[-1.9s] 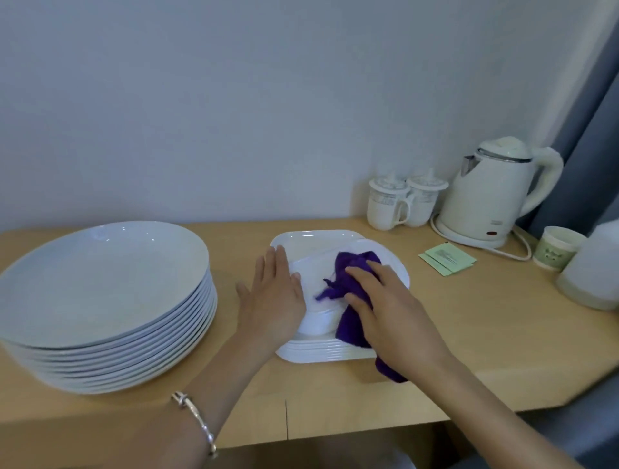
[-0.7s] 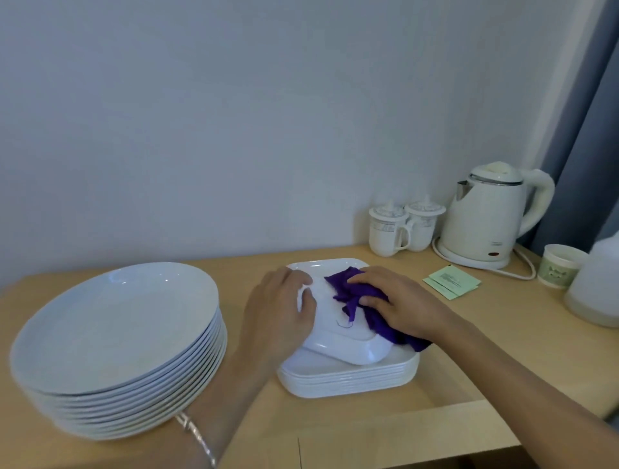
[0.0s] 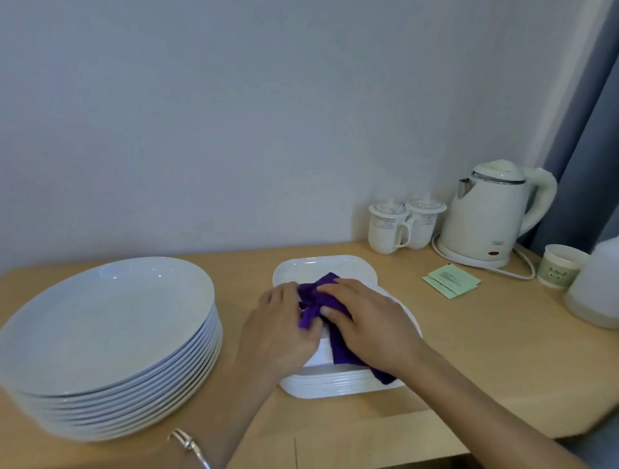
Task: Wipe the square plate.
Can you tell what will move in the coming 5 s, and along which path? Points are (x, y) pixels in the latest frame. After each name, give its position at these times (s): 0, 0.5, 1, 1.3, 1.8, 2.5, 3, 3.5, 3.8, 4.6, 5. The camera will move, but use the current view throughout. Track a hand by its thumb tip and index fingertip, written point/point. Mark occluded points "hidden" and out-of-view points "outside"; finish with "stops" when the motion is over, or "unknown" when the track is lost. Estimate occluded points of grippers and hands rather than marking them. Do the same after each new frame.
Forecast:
purple cloth: (327, 311) (359, 295) (364, 281) (366, 303) (341, 302) (344, 315) (344, 313) (342, 312) (320, 320) (324, 343) (370, 322)
white rounded square plate: (340, 327) (336, 317) (342, 316) (340, 316) (323, 308) (333, 270) (329, 274) (324, 276) stops
left hand: (314, 307)/(300, 284) (312, 311)/(292, 278) (312, 306)/(295, 277) (317, 304)/(299, 279) (297, 274)/(287, 282) (299, 278)/(306, 272) (303, 289)/(302, 282) (317, 311)/(293, 276) (319, 386)/(299, 294) (324, 396)/(294, 281) (328, 392)/(301, 283)
right hand: (324, 298)/(313, 279) (353, 274)/(349, 263) (351, 256)/(353, 263) (361, 293)/(362, 270) (340, 288)/(338, 269) (343, 296)/(340, 284) (341, 295)/(340, 284) (336, 305)/(334, 283) (320, 302)/(321, 294) (315, 357)/(296, 346) (360, 321)/(352, 314)

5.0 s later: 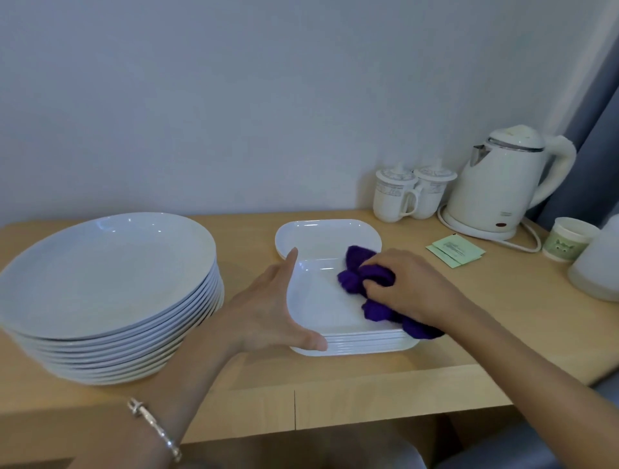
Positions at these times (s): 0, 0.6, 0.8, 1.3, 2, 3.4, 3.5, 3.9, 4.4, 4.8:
purple cloth: (373, 284) (332, 285) (361, 285) (345, 287) (292, 300) (383, 292) (366, 288) (366, 289) (289, 285) (377, 285)
left hand: (329, 348)/(305, 244) (326, 349)/(294, 235) (328, 344)/(294, 237) (326, 348)/(296, 241) (327, 354)/(280, 242) (332, 339)/(296, 245) (332, 340)/(298, 245) (333, 342)/(301, 247) (335, 343)/(280, 249) (327, 332)/(304, 262)
right hand: (364, 283)/(355, 277) (327, 274)/(328, 262) (362, 262)/(367, 250) (352, 267)/(354, 250) (293, 279)/(293, 263) (372, 281)/(380, 288) (354, 277)/(350, 276) (352, 306)/(340, 254) (281, 272)/(292, 257) (358, 279)/(365, 252)

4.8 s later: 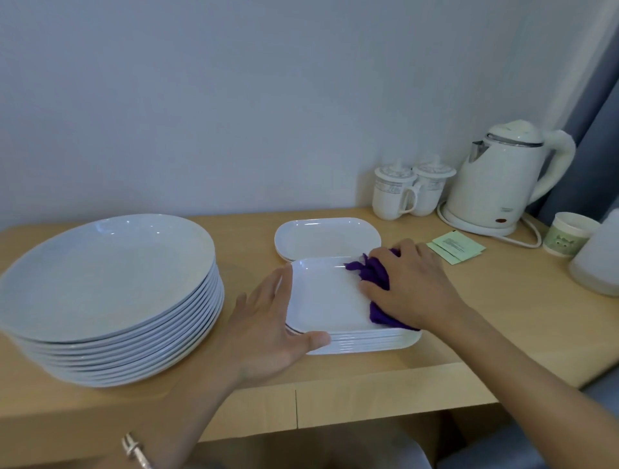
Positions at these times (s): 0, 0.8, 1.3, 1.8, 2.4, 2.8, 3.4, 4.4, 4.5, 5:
purple cloth: (377, 283) (428, 214) (392, 246) (322, 284) (346, 276) (362, 252) (381, 232) (348, 231) (321, 248) (360, 258)
white rounded square plate: (351, 295) (357, 283) (348, 288) (337, 291) (343, 283) (344, 276) (342, 270) (345, 275) stops
left hand: (327, 331)/(303, 262) (345, 307)/(316, 276) (305, 251)/(283, 240) (281, 275)/(273, 267) (299, 268)/(290, 250) (311, 269)/(293, 252) (312, 269)/(294, 252) (317, 270)/(292, 261) (314, 271)/(291, 258) (309, 271)/(292, 258)
right hand: (358, 278)/(365, 250) (420, 206)/(428, 186) (374, 244)/(379, 226) (309, 288)/(308, 250) (327, 278)/(330, 252) (346, 254)/(350, 242) (365, 222)/(370, 215) (326, 214)/(333, 217) (300, 240)/(303, 240) (343, 248)/(346, 235)

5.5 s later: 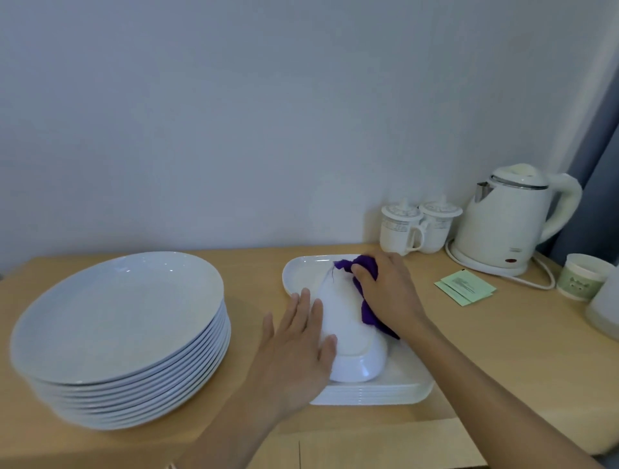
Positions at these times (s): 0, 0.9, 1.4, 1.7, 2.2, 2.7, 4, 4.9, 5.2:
purple cloth: (365, 285) (369, 300) (361, 297) (360, 295) (388, 298) (399, 295) (348, 298) (347, 303) (344, 298)
white rounded square plate: (346, 319) (339, 330) (342, 333) (341, 329) (346, 324) (351, 321) (350, 330) (350, 325) (345, 321)
left hand: (330, 326)/(318, 289) (330, 309)/(336, 311) (310, 307)/(303, 276) (309, 299)/(300, 282) (311, 306)/(300, 279) (318, 306)/(306, 277) (320, 305)/(319, 283) (316, 306)/(311, 281) (316, 307)/(310, 284)
right hand: (356, 264)/(358, 259) (349, 304)/(345, 283) (346, 300)/(341, 281) (342, 287)/(343, 275) (377, 284)/(381, 270) (389, 278)/(393, 264) (328, 284)/(328, 278) (338, 296)/(337, 283) (334, 286)/(334, 279)

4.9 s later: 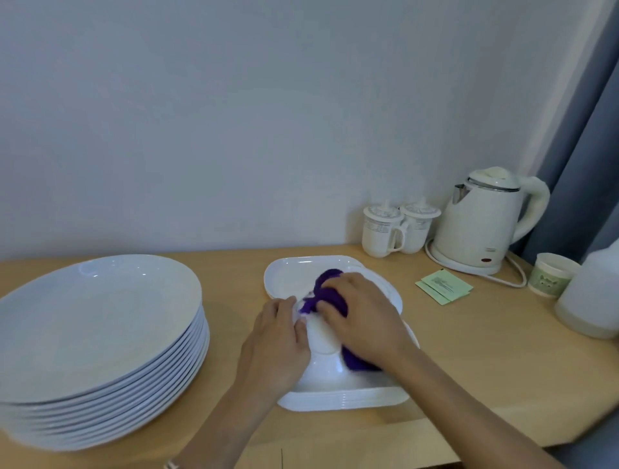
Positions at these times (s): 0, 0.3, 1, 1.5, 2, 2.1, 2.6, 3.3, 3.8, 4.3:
purple cloth: (331, 305) (327, 300) (363, 291) (380, 287) (354, 303) (343, 293) (352, 305) (358, 297) (359, 300) (369, 295)
white rounded square plate: (334, 327) (328, 324) (338, 324) (344, 324) (333, 324) (328, 321) (309, 310) (331, 328) (328, 329) (328, 321)
left hand: (299, 308)/(294, 283) (299, 310)/(293, 286) (297, 309)/(296, 284) (293, 309)/(295, 284) (298, 315)/(289, 290) (310, 325)/(304, 285) (360, 386)/(322, 373) (325, 313)/(311, 275) (349, 347)/(303, 277) (345, 336)/(293, 277)
right hand: (321, 298)/(320, 284) (317, 288)/(317, 280) (354, 270)/(361, 264) (372, 263)/(377, 271) (347, 291)/(350, 277) (338, 284)/(341, 268) (339, 286)/(333, 283) (349, 296)/(345, 274) (350, 288)/(349, 276) (363, 282)/(367, 272)

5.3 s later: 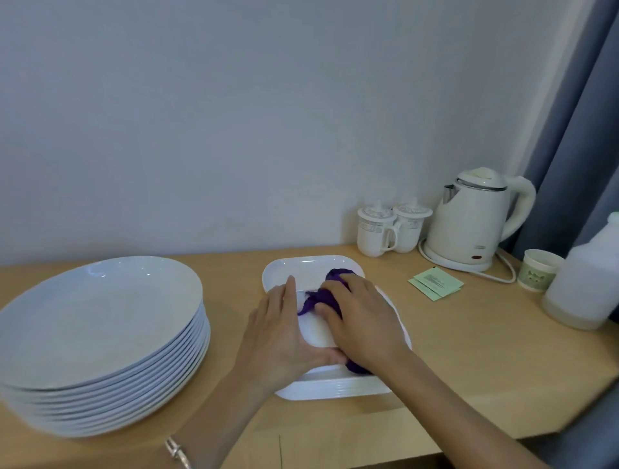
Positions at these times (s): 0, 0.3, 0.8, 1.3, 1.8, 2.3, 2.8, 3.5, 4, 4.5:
purple cloth: (328, 304) (337, 310) (354, 302) (343, 320) (343, 323) (290, 324) (296, 335) (297, 331) (274, 338) (304, 324)
white rounded square plate: (324, 329) (314, 333) (299, 251) (324, 273) (315, 272) (309, 276) stops
left hand: (352, 353)/(290, 269) (308, 275)/(290, 282) (291, 212)/(275, 220) (309, 284)/(311, 288) (305, 277)/(308, 281) (318, 396)/(269, 286) (317, 391)/(278, 284) (319, 387)/(271, 288) (322, 393)/(258, 289) (313, 386)/(271, 295)
right hand: (321, 295)/(321, 280) (328, 308)/(327, 289) (343, 296)/(343, 277) (330, 314)/(327, 309) (330, 316)/(337, 281) (280, 323)/(291, 303) (286, 339)/(283, 325) (289, 330)/(284, 309) (263, 338)/(263, 322) (298, 320)/(301, 305)

